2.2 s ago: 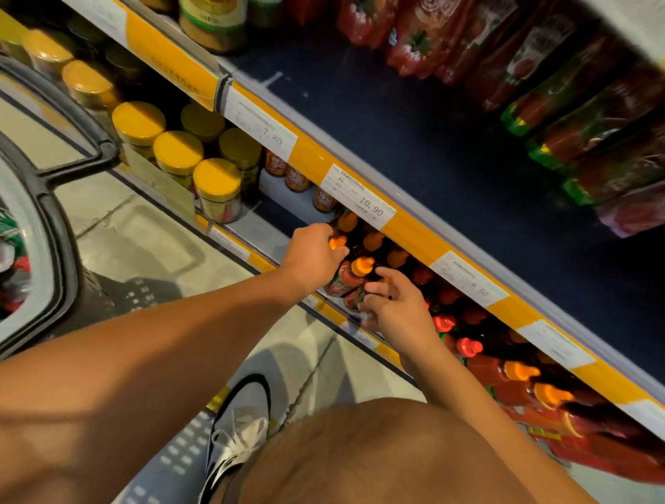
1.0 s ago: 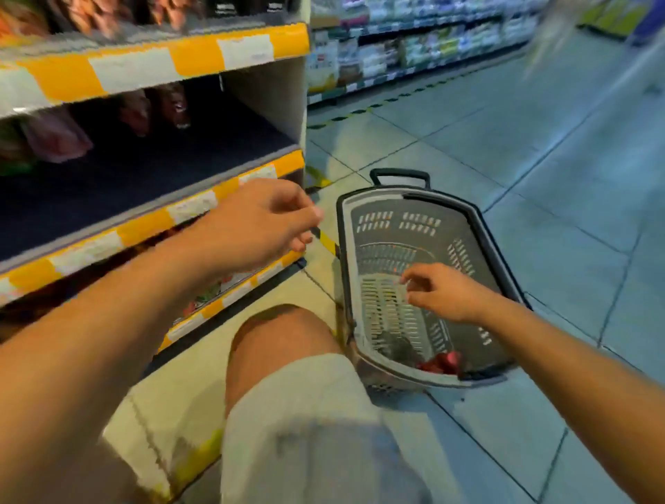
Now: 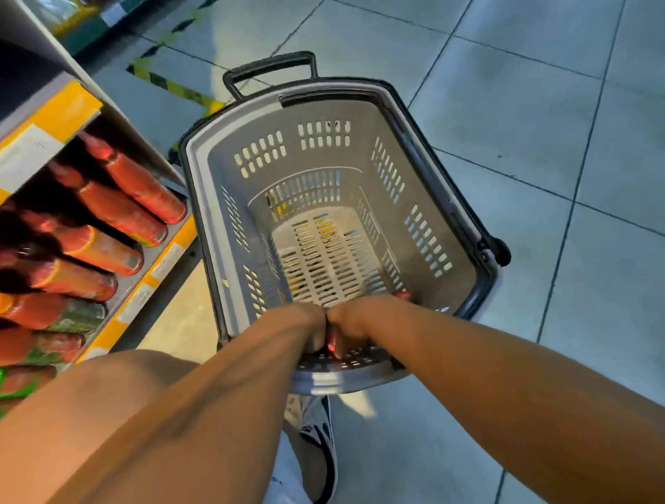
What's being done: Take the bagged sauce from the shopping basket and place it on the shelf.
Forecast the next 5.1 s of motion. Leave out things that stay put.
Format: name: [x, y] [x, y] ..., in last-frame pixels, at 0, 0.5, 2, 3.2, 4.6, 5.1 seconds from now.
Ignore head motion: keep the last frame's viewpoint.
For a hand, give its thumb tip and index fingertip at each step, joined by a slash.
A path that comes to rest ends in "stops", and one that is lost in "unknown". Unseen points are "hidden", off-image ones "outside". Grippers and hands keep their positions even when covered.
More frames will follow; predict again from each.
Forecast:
red sauce bottle with red cap: hidden hidden [334, 330] outside hidden outside
left hand: [314, 342]/[316, 332] [315, 342]/[316, 331] [84, 263]/[48, 219] unknown
right hand: [338, 348]/[333, 335] [341, 344]/[333, 336] [361, 293]/[357, 286] outside unknown

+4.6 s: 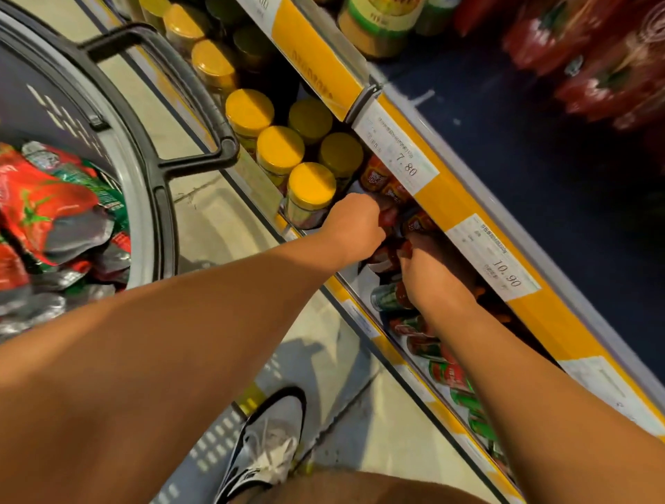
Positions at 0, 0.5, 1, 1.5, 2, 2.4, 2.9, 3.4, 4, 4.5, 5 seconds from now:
red sauce bottle with red cap: hidden [395, 257] [392, 239] stops
red sauce bottle with red cap: outside outside outside outside outside outside hidden hidden outside hidden [388, 334]
left hand: [377, 228]/[371, 225] [380, 232]/[372, 228] [457, 368]/[455, 340] unknown

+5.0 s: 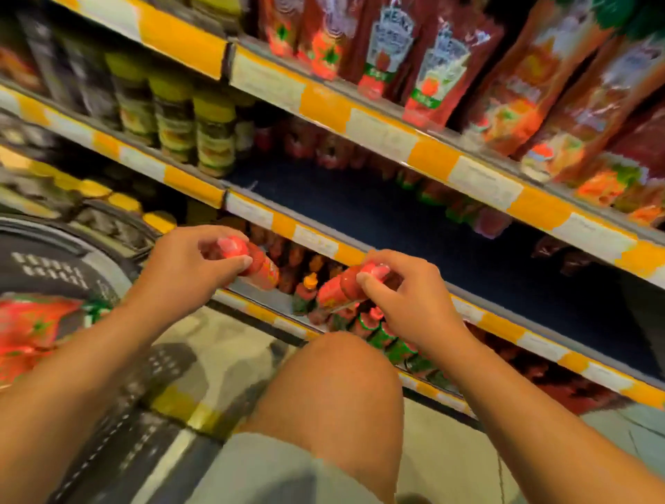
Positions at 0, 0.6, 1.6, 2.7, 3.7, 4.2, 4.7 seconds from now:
red sauce bottle with red cap: [348, 287] [274, 283] [278, 285] [289, 284] stops
left hand: [251, 262]/[249, 244] [238, 264]/[236, 266] [249, 250]/[250, 254] [587, 401]/[585, 380] outside outside outside
right hand: [364, 276]/[362, 273] [279, 278]/[276, 273] [281, 275]/[281, 266] outside/[647, 466] outside outside outside

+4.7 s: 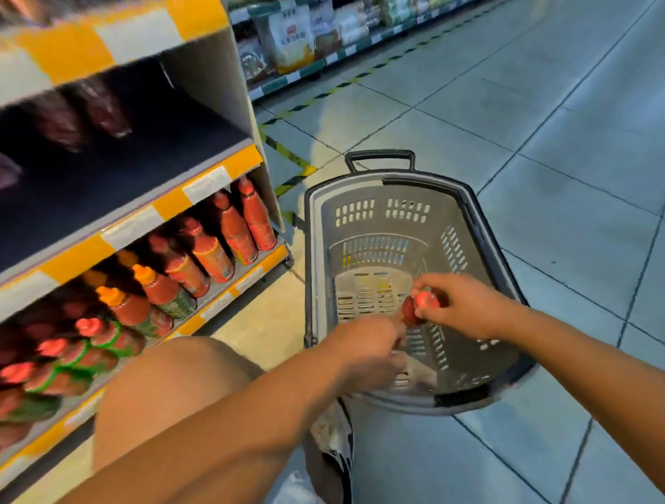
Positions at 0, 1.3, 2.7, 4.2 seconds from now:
red sauce bottle with red cap: [418, 308] outside outside hidden
left hand: [407, 357]/[402, 348] outside outside unknown
right hand: [416, 312]/[414, 304] outside outside unknown

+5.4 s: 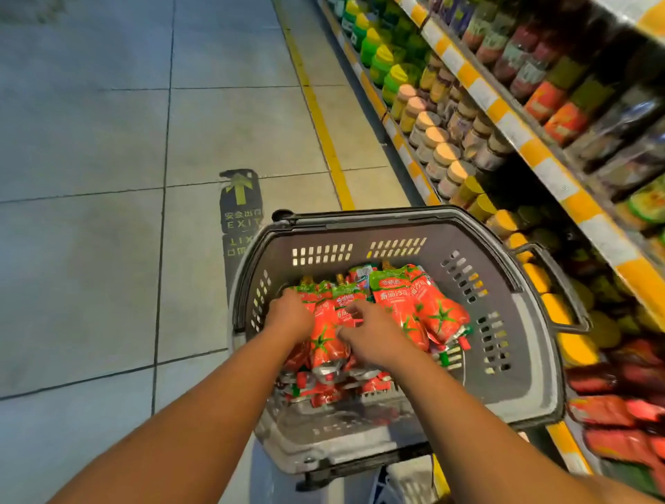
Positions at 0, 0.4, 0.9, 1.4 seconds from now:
red tomato ketchup pouches with green tops: [299, 327] [305, 324] [311, 325] [324, 299]
left hand: [309, 309]/[298, 301] [303, 319]/[286, 292] [311, 317]/[312, 318] [330, 286]/[321, 275]
right hand: [337, 328]/[346, 305] [329, 332]/[342, 310] [325, 351]/[340, 334] [363, 342]/[371, 333]

